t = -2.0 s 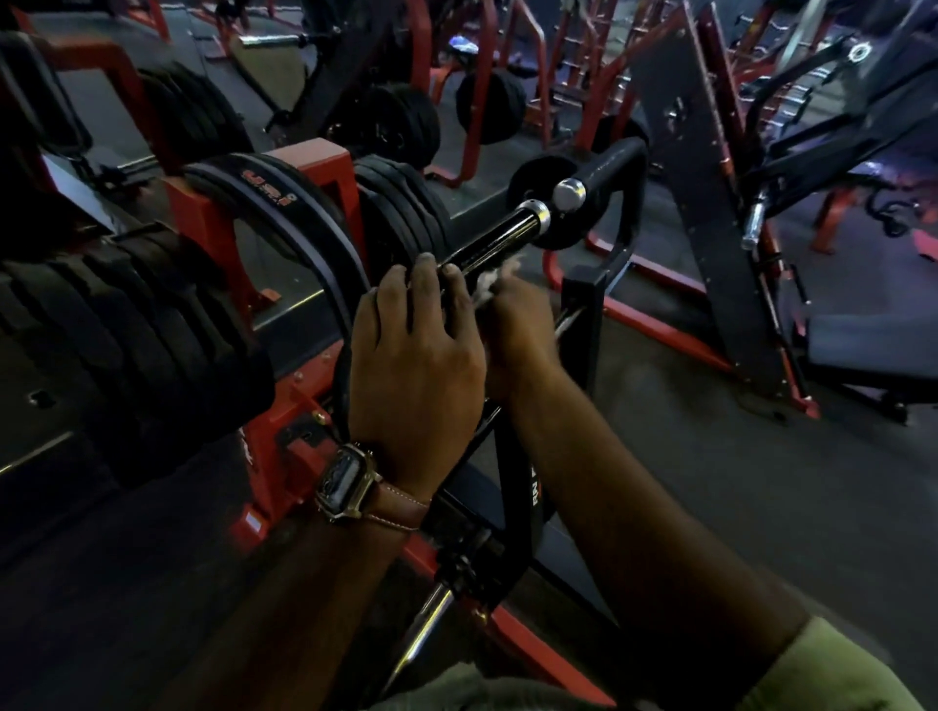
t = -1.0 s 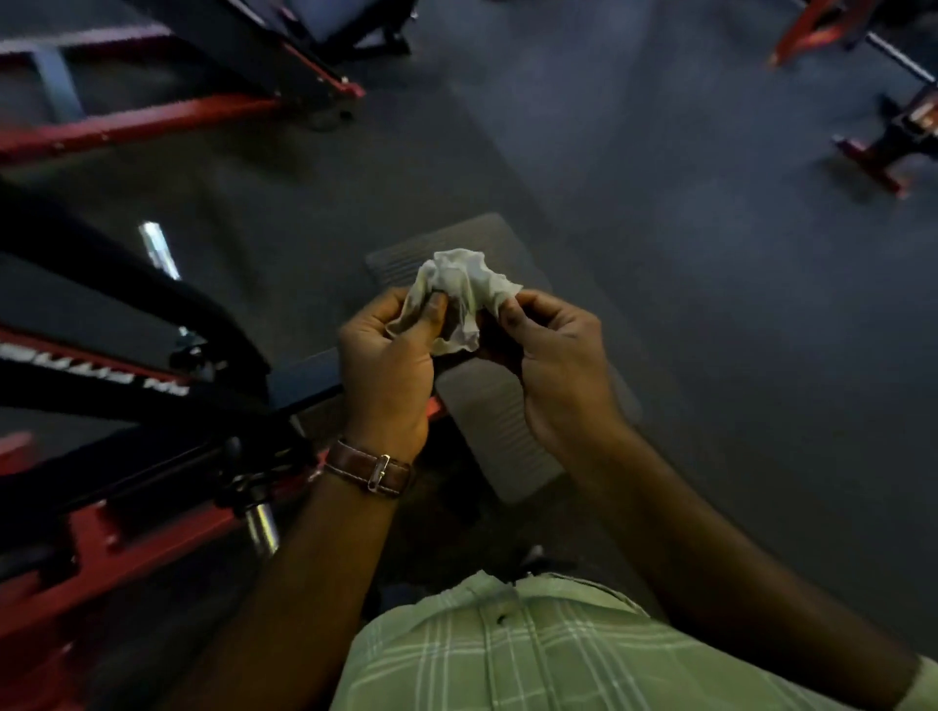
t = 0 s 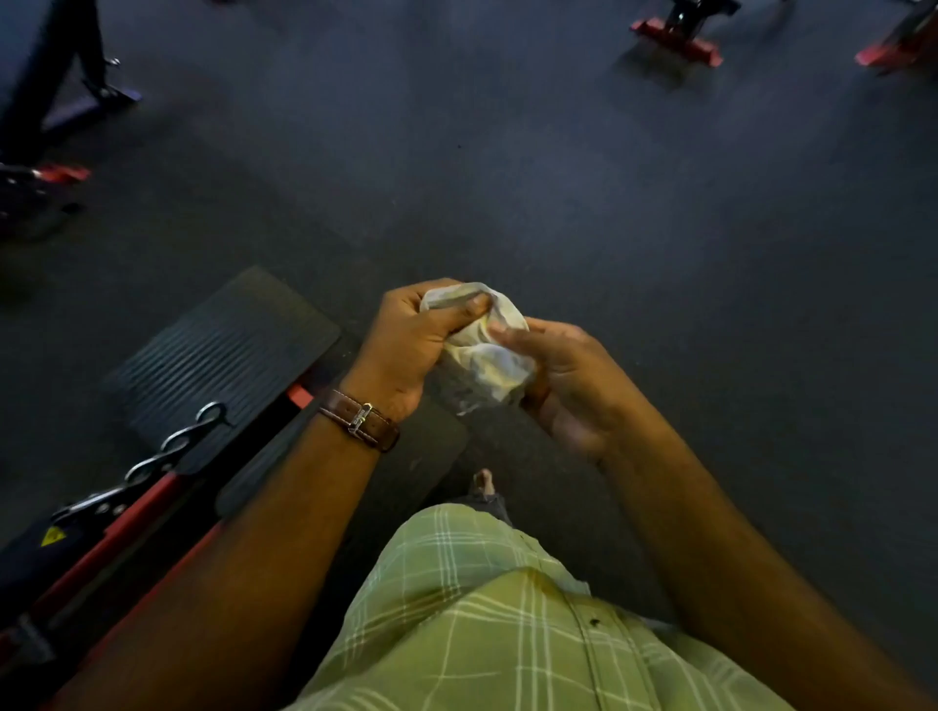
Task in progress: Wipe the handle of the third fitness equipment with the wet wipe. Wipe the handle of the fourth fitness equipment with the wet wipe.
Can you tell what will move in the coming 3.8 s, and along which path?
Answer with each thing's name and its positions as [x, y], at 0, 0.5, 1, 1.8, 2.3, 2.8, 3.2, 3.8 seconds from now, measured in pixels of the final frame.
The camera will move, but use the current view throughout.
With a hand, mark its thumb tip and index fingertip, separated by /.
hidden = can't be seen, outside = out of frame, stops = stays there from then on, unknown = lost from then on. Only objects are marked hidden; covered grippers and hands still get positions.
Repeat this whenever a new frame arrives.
white wet wipe: [481, 349] [465, 121] outside outside outside outside outside outside
left hand: [479, 290]/[486, 290] [455, 88]/[451, 106] [335, 11]/outside outside outside outside outside outside
right hand: [500, 335]/[480, 328] [477, 109]/[468, 100] outside outside outside outside outside outside

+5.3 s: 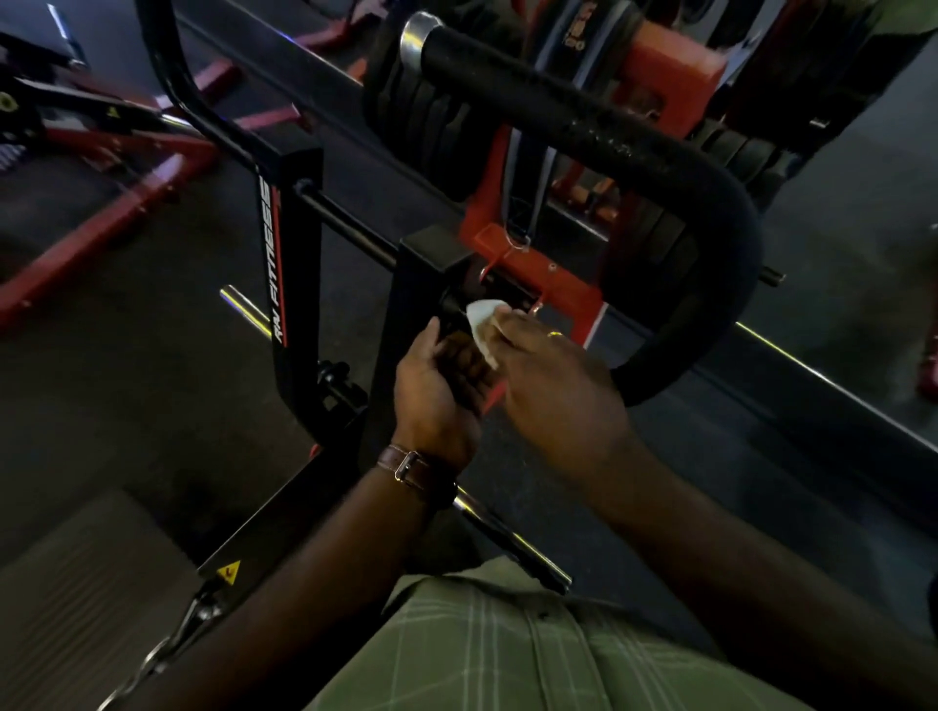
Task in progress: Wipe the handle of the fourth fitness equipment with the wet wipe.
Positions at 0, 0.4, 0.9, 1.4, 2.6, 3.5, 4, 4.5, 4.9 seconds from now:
white wet wipe: [487, 325] [492, 334] [486, 292] [459, 311] [456, 342] [518, 335] [520, 324] [518, 321] [652, 420]
left hand: [440, 324]/[482, 329] [431, 319]/[473, 330] [443, 331]/[468, 329] [434, 312]/[482, 312] [426, 344]/[460, 342] [463, 356]/[477, 348] [508, 358]/[513, 306] [503, 357]/[509, 307] [503, 364]/[510, 309]
right hand: [505, 371]/[488, 322] [514, 386]/[498, 355] [491, 294]/[491, 294] [456, 346]/[456, 328] [478, 360]/[463, 340] [507, 373]/[513, 354] [507, 373]/[512, 339] [503, 369]/[513, 341] [636, 440]/[648, 406]

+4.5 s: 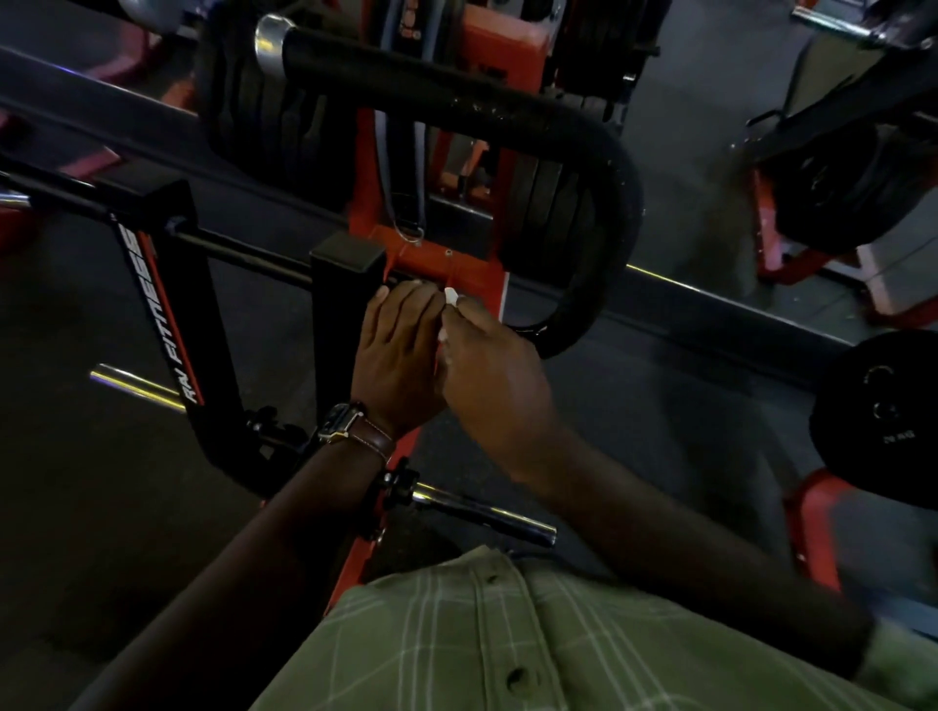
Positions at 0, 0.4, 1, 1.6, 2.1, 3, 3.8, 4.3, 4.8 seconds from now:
white wet wipe: [450, 299] [592, 350] [543, 301] [580, 342] [536, 331] [609, 317] [610, 277] [615, 159] [617, 121]
left hand: [443, 340]/[436, 290] [445, 346]/[437, 292] [439, 346]/[434, 292] [479, 367]/[467, 349] [487, 351]/[466, 351] [514, 344]/[496, 340] [567, 283]/[549, 318] [555, 225]/[549, 240] [531, 217]/[540, 234]
right hand: [451, 348]/[450, 320] [584, 373]/[586, 339] [543, 339]/[524, 300] [570, 356]/[579, 349] [530, 348]/[541, 307] [620, 286]/[612, 296] [621, 273]/[630, 266] [634, 163]/[637, 159] [621, 148]/[601, 140]

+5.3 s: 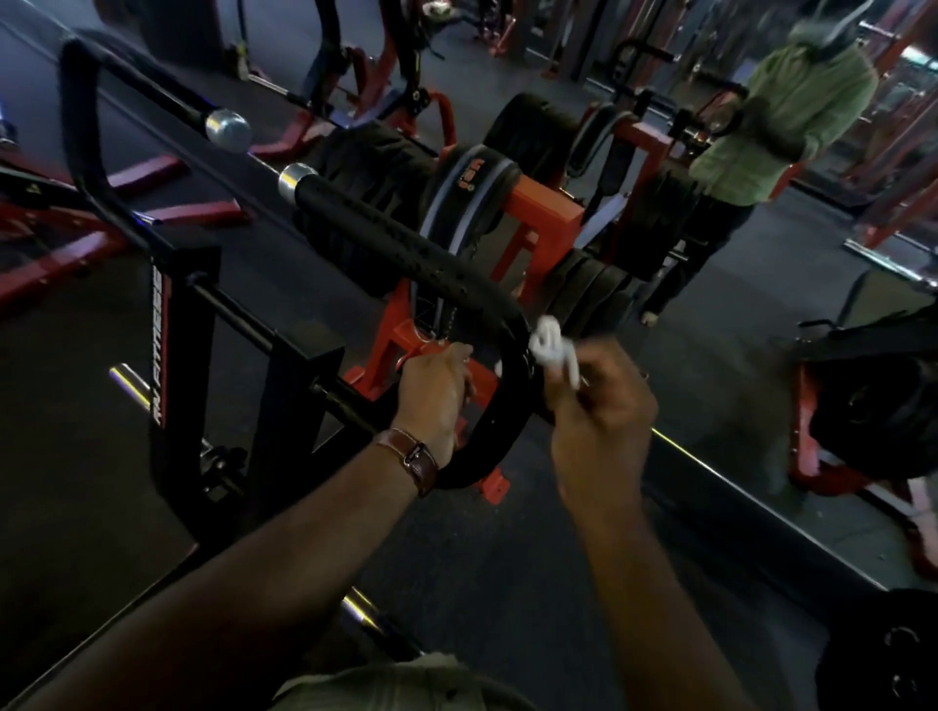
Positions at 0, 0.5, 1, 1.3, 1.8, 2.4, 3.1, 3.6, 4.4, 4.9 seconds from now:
white wet wipe: [553, 347] [482, 380] [534, 327] [487, 350] [520, 280] [451, 288] [465, 292] [402, 261] [407, 217] [363, 237]
left hand: [471, 349]/[468, 375] [472, 357]/[478, 373] [469, 346]/[475, 377] [462, 351]/[474, 377] [464, 349]/[466, 381] [481, 359]/[489, 370] [442, 350]/[433, 369] [409, 372]/[389, 381] [314, 204]/[347, 252] [322, 210]/[343, 246]
right hand: [537, 361]/[530, 364] [480, 379]/[494, 362] [545, 344]/[544, 326] [502, 367]/[470, 362] [520, 292]/[507, 279] [469, 325]/[451, 287] [471, 289]/[457, 265] [422, 248]/[397, 239] [419, 215]/[418, 223] [354, 257]/[352, 239]

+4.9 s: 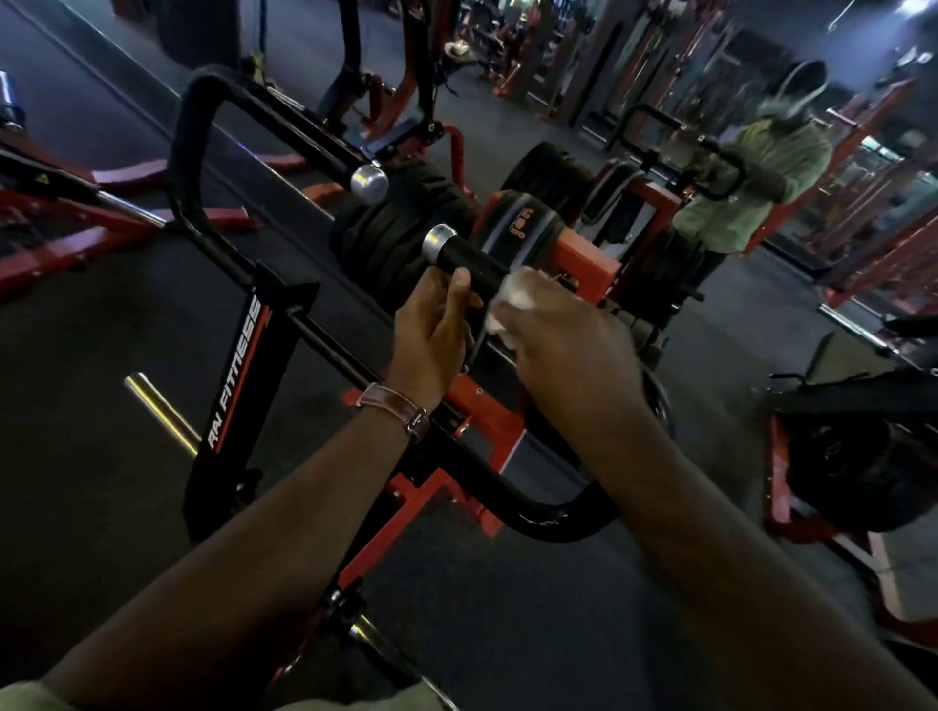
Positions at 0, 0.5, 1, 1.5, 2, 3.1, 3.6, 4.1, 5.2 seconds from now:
white wet wipe: [509, 302] [507, 272] [526, 305] [493, 297] [456, 273] [411, 254] [496, 253] [515, 308] [655, 462]
left hand: [462, 270]/[471, 303] [438, 268]/[468, 289] [439, 265]/[471, 283] [443, 286]/[465, 295] [441, 309]/[457, 295] [451, 305]/[461, 308] [458, 314]/[471, 310] [479, 328]/[489, 344] [524, 400]/[518, 414]
right hand: [502, 321]/[492, 302] [520, 273]/[514, 265] [538, 307]/[519, 324] [505, 308]/[495, 283] [461, 284]/[455, 247] [410, 253]/[416, 244] [489, 251]/[478, 269] [530, 331]/[517, 290] [674, 478]/[682, 449]

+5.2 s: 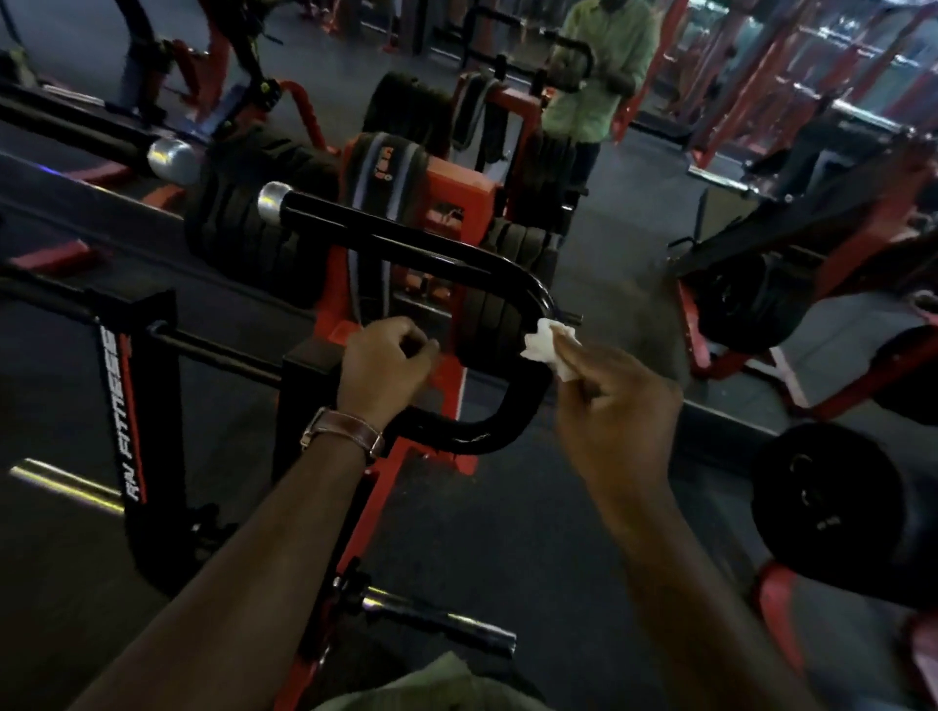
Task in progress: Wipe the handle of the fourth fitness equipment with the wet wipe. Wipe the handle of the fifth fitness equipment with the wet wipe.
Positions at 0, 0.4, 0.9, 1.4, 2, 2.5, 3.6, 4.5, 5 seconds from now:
white wet wipe: [550, 346] [617, 386] [890, 585] outside outside outside outside outside outside
left hand: [429, 336]/[427, 350] [536, 369]/[550, 385] [879, 580]/[876, 573] outside outside outside outside outside unknown
right hand: [568, 355]/[568, 326] [629, 402]/[598, 382] [929, 595]/[877, 569] outside outside unknown

